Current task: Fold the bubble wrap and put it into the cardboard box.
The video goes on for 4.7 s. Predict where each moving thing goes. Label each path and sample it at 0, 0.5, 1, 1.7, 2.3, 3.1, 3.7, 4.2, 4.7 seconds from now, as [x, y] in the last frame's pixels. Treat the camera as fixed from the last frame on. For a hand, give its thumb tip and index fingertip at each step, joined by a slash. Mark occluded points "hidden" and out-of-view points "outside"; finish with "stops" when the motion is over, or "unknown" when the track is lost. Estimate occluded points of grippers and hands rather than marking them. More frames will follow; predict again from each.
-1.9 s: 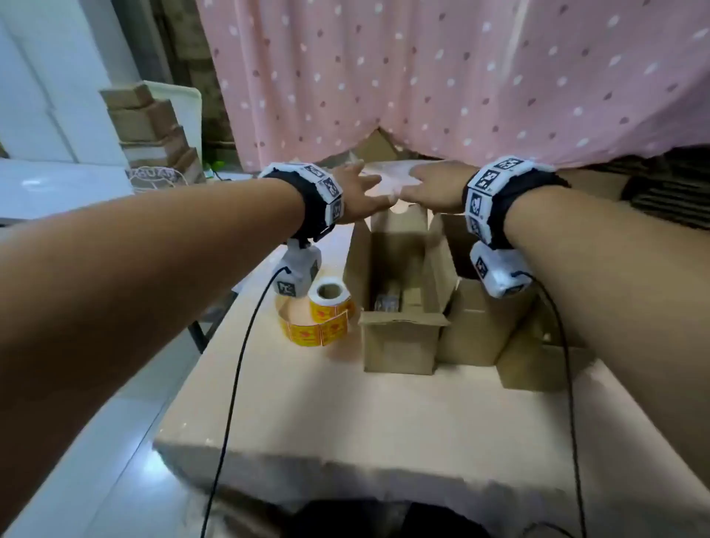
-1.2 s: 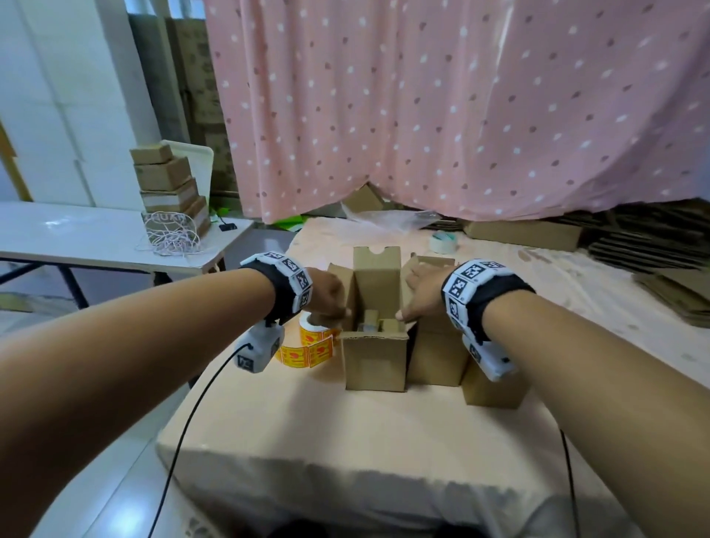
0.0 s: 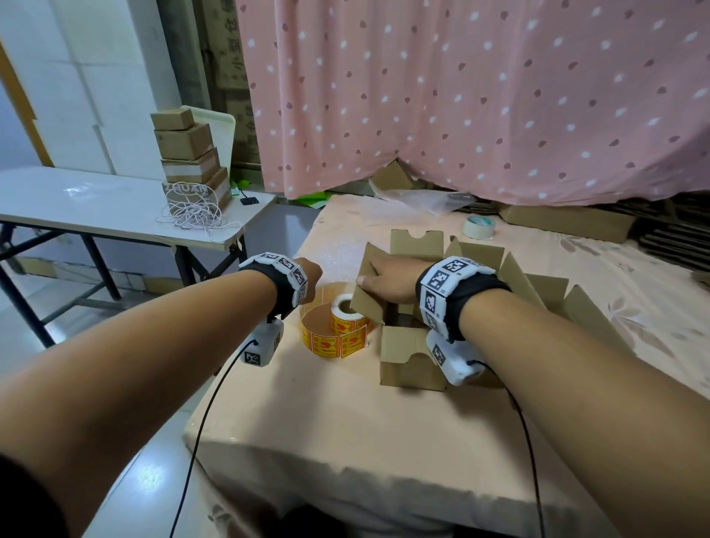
clear bubble wrap sheet: [338, 257] [339, 256] [345, 235] [332, 268] [329, 297] [333, 284] [446, 203] [442, 307] [461, 379]
left hand: [306, 288]/[303, 283] [303, 276]/[307, 277] [317, 208]/[332, 204] [363, 245]/[346, 243] [335, 319]/[324, 260] [330, 254]/[331, 261] [420, 174]/[426, 166] [415, 350]/[437, 328] [347, 378]/[317, 368]
right hand: [360, 275]/[376, 258] [358, 278]/[374, 271] [362, 277]/[375, 284] [363, 275]/[373, 275] [356, 279]/[374, 279] [361, 277]/[375, 279] [448, 167]/[397, 173] [458, 316]/[464, 287] [483, 420]/[492, 388]

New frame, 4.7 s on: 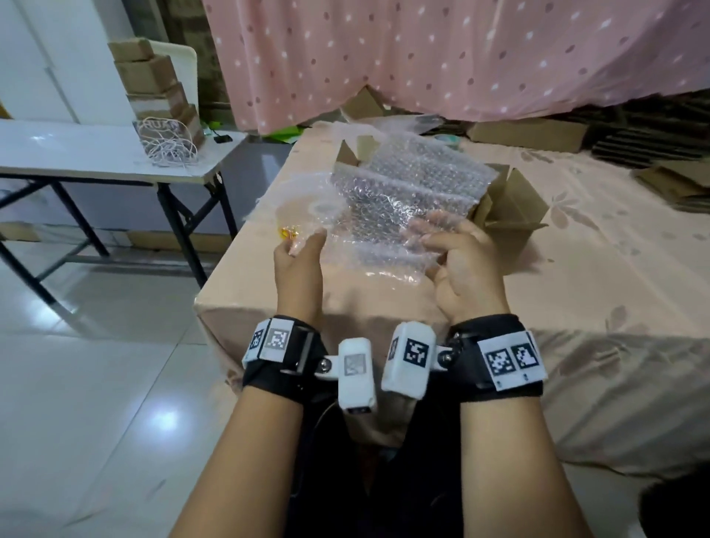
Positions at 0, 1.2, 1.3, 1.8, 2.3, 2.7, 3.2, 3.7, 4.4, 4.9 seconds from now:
clear bubble wrap sheet: [399, 205] [395, 254] [394, 257] [401, 269] [409, 265] [408, 290] [427, 264] [402, 299] [389, 266] [384, 262]
left hand: [319, 232]/[298, 239] [345, 266]/[334, 261] [344, 261]/[341, 261] [338, 256]/[345, 248] [337, 265]/[353, 256] [339, 269]/[354, 254] [323, 230]/[343, 247] [357, 314]/[344, 234] [333, 266]/[327, 253] [324, 254]/[314, 248]
right hand: [421, 245]/[427, 219] [436, 265]/[432, 264] [436, 268]/[432, 263] [457, 263]/[443, 243] [457, 271]/[448, 262] [465, 297]/[455, 284] [465, 278]/[466, 271] [485, 280]/[457, 275] [477, 235]/[488, 208] [437, 288]/[450, 267]

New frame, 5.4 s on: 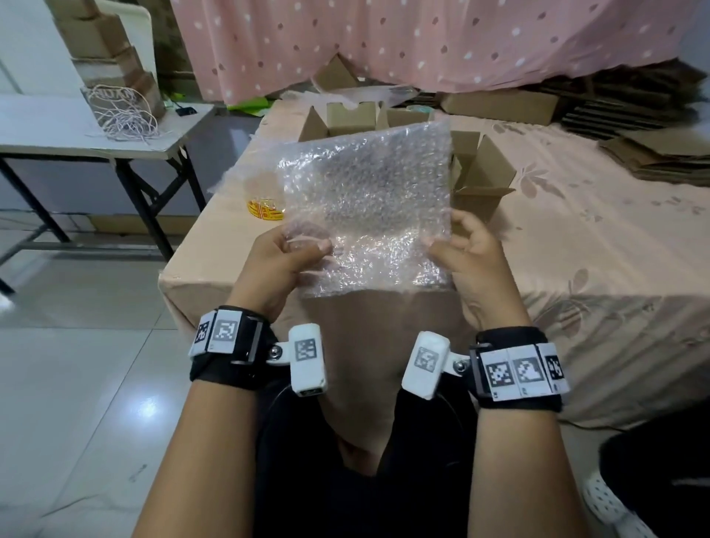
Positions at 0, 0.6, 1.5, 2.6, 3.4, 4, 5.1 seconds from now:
clear bubble wrap sheet: [372, 209] [363, 239] [372, 221] [375, 223] [362, 203] [373, 216] [351, 196]
left hand: [328, 245]/[325, 235] [318, 259]/[323, 246] [316, 205]/[267, 146] [322, 207]/[318, 190] [317, 208]/[314, 205] [325, 216]/[324, 214] [348, 239]/[318, 179]
right hand: [420, 241]/[433, 214] [415, 271]/[442, 218] [409, 218]/[419, 200] [417, 229]/[421, 222] [415, 236]/[412, 230] [420, 240]/[421, 239] [396, 221]/[409, 211]

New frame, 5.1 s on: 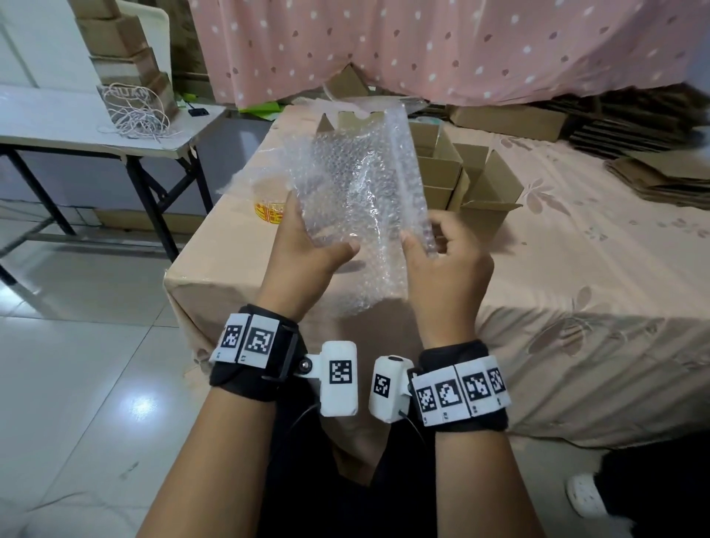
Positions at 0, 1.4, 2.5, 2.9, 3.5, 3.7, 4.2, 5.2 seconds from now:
clear bubble wrap sheet: [361, 205] [378, 237] [374, 267] [370, 260] [355, 285] [355, 296] [360, 281] [376, 256]
left hand: [355, 247]/[329, 187] [286, 216]/[284, 203] [322, 255]/[304, 248] [314, 242]/[303, 233] [302, 250]/[309, 240] [310, 265]/[310, 257] [268, 277]/[306, 276] [348, 243]/[324, 208]
right hand: [404, 232]/[417, 223] [413, 259]/[417, 241] [418, 269]/[413, 262] [406, 273]/[410, 257] [417, 272]/[402, 261] [414, 283]/[403, 270] [453, 256]/[439, 243] [373, 231]/[381, 221]

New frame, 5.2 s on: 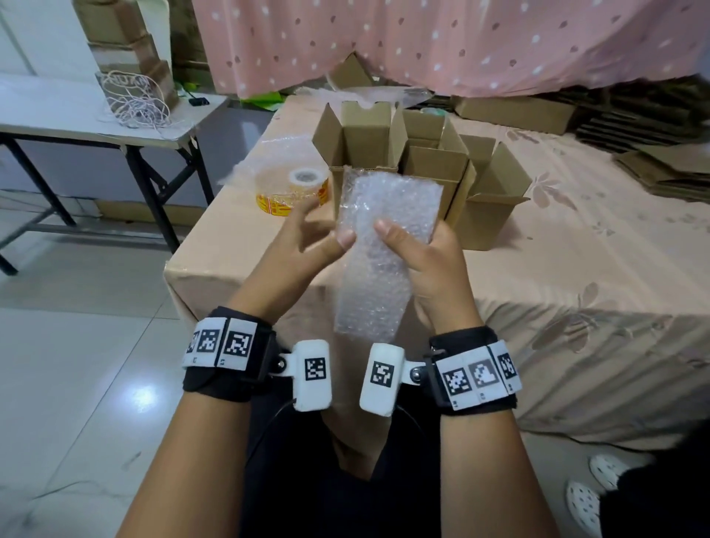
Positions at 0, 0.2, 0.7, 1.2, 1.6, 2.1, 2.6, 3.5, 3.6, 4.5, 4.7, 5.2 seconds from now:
clear bubble wrap sheet: [380, 250] [376, 247] [362, 254] [361, 242] [352, 217] [343, 156] [341, 168] [344, 143] [346, 141] [353, 85] [359, 103] [364, 144]
left hand: [352, 235]/[328, 199] [387, 263]/[377, 220] [367, 275]/[365, 242] [363, 274]/[365, 252] [357, 196]/[359, 198] [322, 105]/[337, 131] [325, 101]/[336, 116] [315, 81]/[340, 99] [316, 67]/[337, 100] [337, 80]/[322, 104] [347, 90]/[334, 110] [361, 132]/[342, 141]
right hand: [378, 224]/[386, 213] [374, 221]/[381, 211] [352, 228]/[366, 219] [360, 201]/[365, 189] [367, 163]/[365, 160] [342, 184]/[348, 176] [351, 189]/[341, 184] [352, 182]/[354, 165] [353, 183]/[356, 165] [370, 78]/[391, 43] [366, 98]/[367, 65] [369, 142]/[374, 131]

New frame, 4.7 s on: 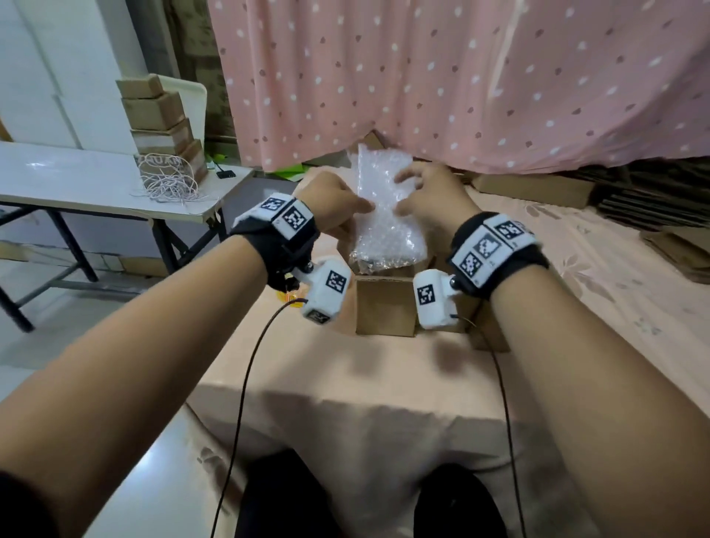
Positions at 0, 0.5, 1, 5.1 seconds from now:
clear bubble wrap sheet: [385, 213] [388, 245] [386, 248] [389, 254]
left hand: [374, 203]/[360, 220] [385, 235]/[366, 243] [382, 235]/[361, 245] [378, 280]/[369, 268]
right hand: [393, 208]/[394, 176] [393, 243]/[398, 230] [398, 244]/[402, 232] unknown

